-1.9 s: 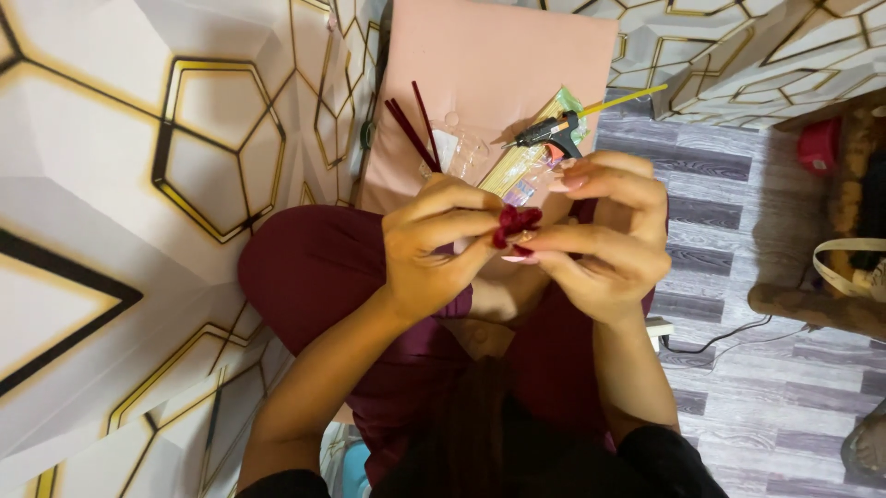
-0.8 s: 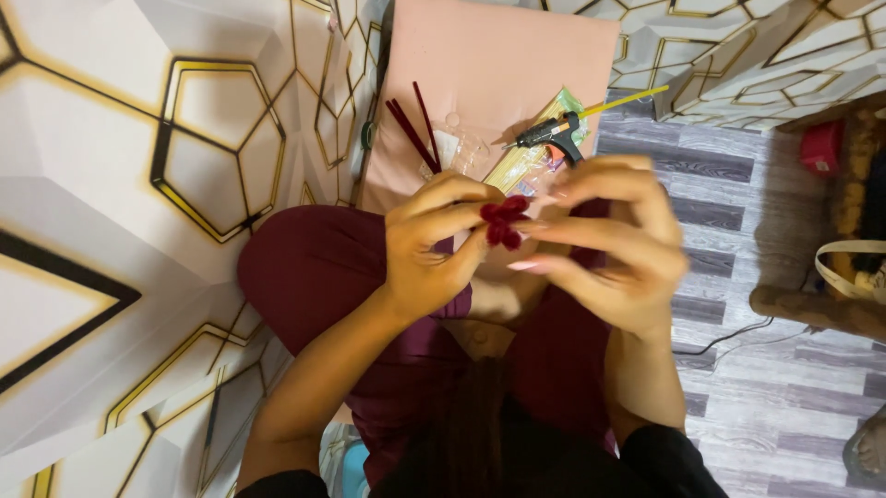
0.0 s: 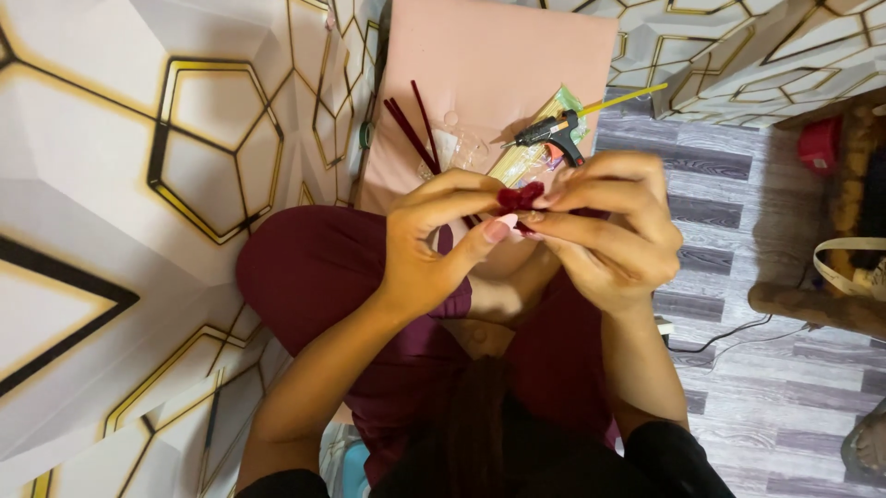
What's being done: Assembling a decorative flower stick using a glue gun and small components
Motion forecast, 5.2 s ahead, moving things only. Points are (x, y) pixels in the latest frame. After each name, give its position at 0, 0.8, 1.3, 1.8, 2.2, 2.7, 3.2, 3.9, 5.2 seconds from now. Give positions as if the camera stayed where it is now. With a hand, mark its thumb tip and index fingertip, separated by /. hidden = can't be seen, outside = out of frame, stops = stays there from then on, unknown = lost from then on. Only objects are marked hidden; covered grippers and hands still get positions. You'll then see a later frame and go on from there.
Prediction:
dark red pipe-cleaner flower: (521, 201) (523, 234) (523, 229) (521, 220) (502, 199) (522, 217) (541, 225) (547, 266) (515, 271)
left hand: (506, 223)/(514, 201) (502, 214)/(510, 215) (505, 216)/(513, 214) (513, 213)/(522, 196) (501, 198)/(506, 178) (514, 209)/(525, 202) (466, 175)/(476, 194) (521, 242)/(516, 247) (510, 258)/(509, 263)
right hand: (530, 222)/(531, 219) (568, 235)/(582, 213) (541, 226)/(546, 233) (539, 205)/(540, 225) (575, 189)/(569, 192) (516, 215)/(519, 188) (525, 225)/(527, 233) (505, 243)/(511, 245) (567, 249)/(555, 218)

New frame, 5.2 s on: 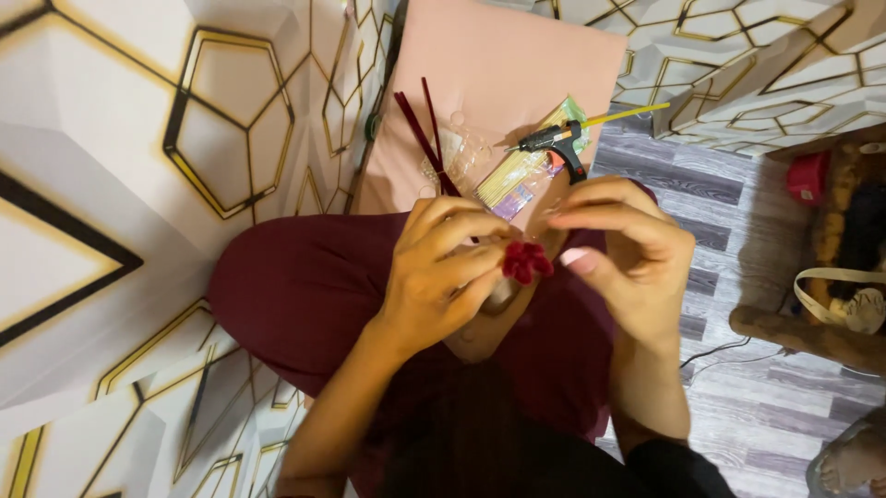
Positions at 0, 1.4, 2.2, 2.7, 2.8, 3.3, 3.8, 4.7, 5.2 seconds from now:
dark red pipe-cleaner flower: (525, 260) (500, 253) (488, 125) (473, 107) stops
bunch of dark red pipe cleaners: (440, 172) (440, 172) (440, 172) (440, 172) (440, 172) (440, 172) (440, 172) (459, 177) (465, 173)
left hand: (511, 256)/(509, 261) (494, 254)/(486, 262) (444, 167)/(467, 105) (441, 142)/(422, 140) (443, 143)/(447, 131) (447, 121)/(456, 94) (447, 126)/(455, 116) (438, 138)/(446, 128) (447, 128)/(413, 100)
right hand: (566, 252)/(556, 221) (499, 257)/(500, 239) (504, 142)/(496, 137) (494, 107)/(488, 99) (487, 104)/(485, 98) (505, 90)/(493, 89) (451, 173)/(462, 172) (496, 218)/(510, 218) (523, 216)/(520, 205)

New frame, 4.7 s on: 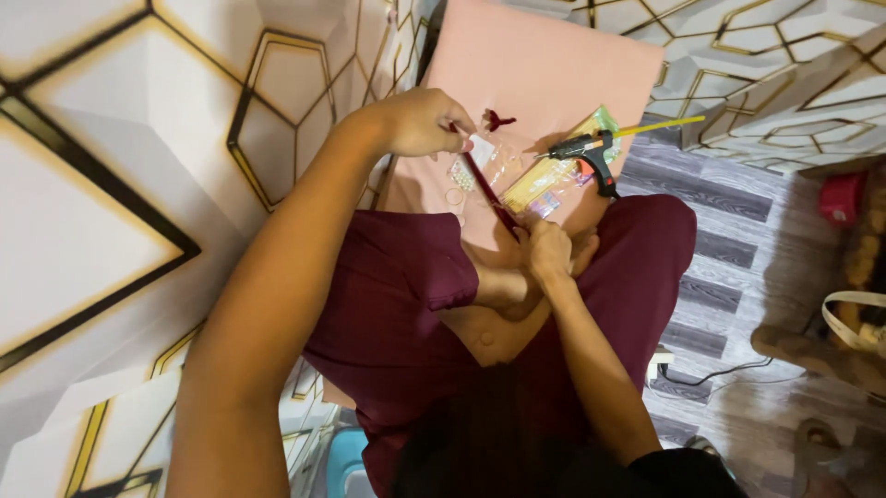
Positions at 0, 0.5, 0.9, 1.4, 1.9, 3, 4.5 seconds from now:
bunch of dark red pipe cleaners: (486, 187) (493, 182) (559, 168) (578, 98) (505, 57) (451, 186) (451, 186)
single dark red pipe cleaner: hidden hidden (549, 189) (540, 172) hidden (593, 188) (616, 196)
left hand: (471, 148)/(477, 139) (477, 137)/(444, 108) (502, 118)/(503, 77) (510, 127)/(511, 152) (473, 108)/(474, 119) (628, 58)/(714, 52) (650, 147)/(675, 32)
right hand: (517, 227)/(531, 228) (547, 228)/(545, 217) (555, 219)/(549, 207) (544, 224)/(531, 222) (620, 335)/(617, 305) (590, 212)/(576, 205) (611, 203)/(574, 202)

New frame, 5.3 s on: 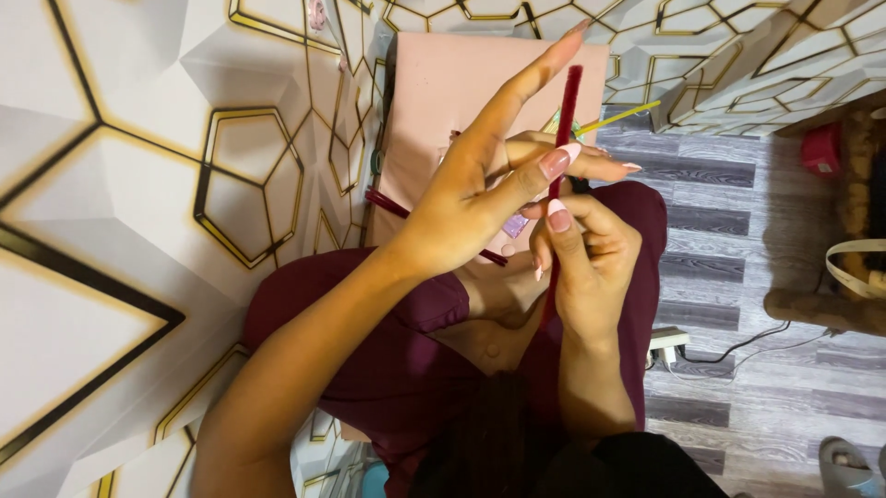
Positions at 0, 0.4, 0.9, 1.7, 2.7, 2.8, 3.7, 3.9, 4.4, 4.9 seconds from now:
single dark red pipe cleaner: (555, 191) (582, 168) (563, 147) (521, 150) (534, 167) (536, 172) (541, 160) (544, 185) (533, 151) (535, 151)
left hand: (569, 155)/(571, 42) (591, 194)/(603, 74) (560, 158)/(574, 44) (524, 132)/(496, 20) (535, 159)/(526, 41) (534, 167)/(548, 53) (527, 149)/(526, 36) (541, 173)/(560, 71) (502, 160)/(550, 64) (521, 148)/(521, 36)
right hand: (557, 208)/(528, 216) (551, 190)/(539, 162) (594, 157)/(585, 174) (526, 158)/(526, 161) (533, 177)/(543, 190) (541, 165)/(549, 169) (548, 182)/(541, 173) (556, 180)/(561, 180) (552, 150)/(555, 162) (565, 169)/(563, 162)

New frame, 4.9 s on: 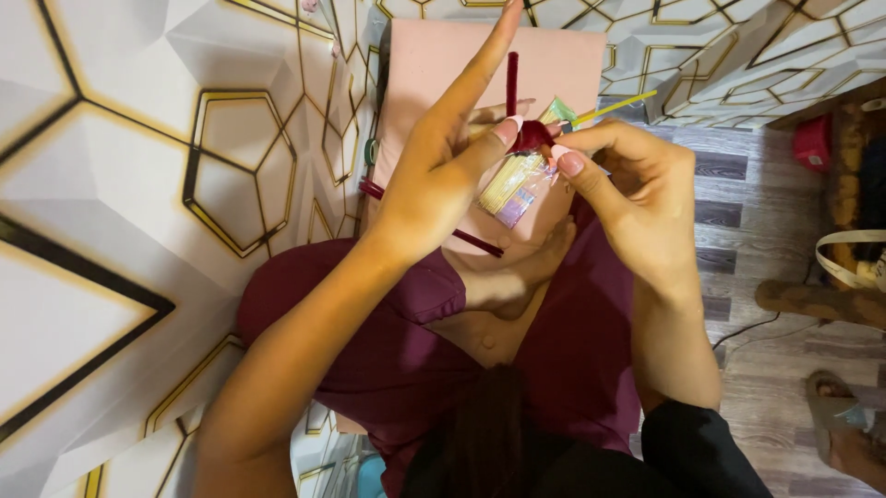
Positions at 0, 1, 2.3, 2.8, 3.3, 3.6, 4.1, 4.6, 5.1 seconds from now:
single dark red pipe cleaner: (530, 136) (522, 136) (534, 170) (554, 167) (534, 235) (542, 264) (552, 246) (562, 227) (608, 161)
left hand: (516, 132)/(516, 15) (506, 127)/(501, 22) (541, 153)/(559, 29) (549, 155)/(585, 69) (564, 185)/(607, 141) (551, 201)/(622, 147) (598, 256)/(612, 197) (533, 172)/(606, 88) (597, 348)/(644, 178)
right hand: (560, 154)/(559, 148) (540, 156)/(549, 164) (538, 184)/(536, 128) (563, 171)/(567, 139) (570, 233)/(558, 230) (578, 263)/(565, 267) (591, 184)/(576, 215) (596, 218)/(578, 204) (582, 191)/(562, 159)

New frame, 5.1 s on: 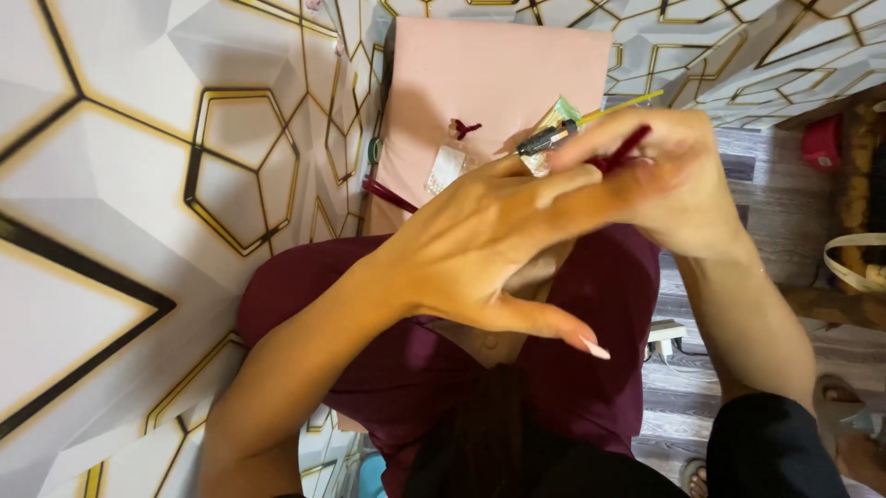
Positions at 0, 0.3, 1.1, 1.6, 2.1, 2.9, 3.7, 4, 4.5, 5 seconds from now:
single dark red pipe cleaner: (609, 162) (567, 204) (547, 243) (554, 248) (555, 236) (563, 253) (522, 208) (519, 204) (519, 191) (520, 203)
left hand: (595, 350)/(645, 179) (517, 396)/(601, 299) (485, 450)/(581, 321) (485, 415)/(582, 322) (478, 413)/(571, 318) (530, 268)/(552, 235) (502, 223)/(509, 201) (496, 230)/(504, 196) (499, 228)/(503, 194) (505, 228)/(506, 194)
right hand: (583, 191)/(563, 158) (536, 244)/(524, 207) (538, 271)/(520, 252) (548, 277)/(543, 250) (550, 269)/(535, 242) (566, 286)/(556, 252) (537, 198)/(550, 186) (532, 202)/(532, 177) (530, 177)/(535, 175) (536, 194)/(540, 192)

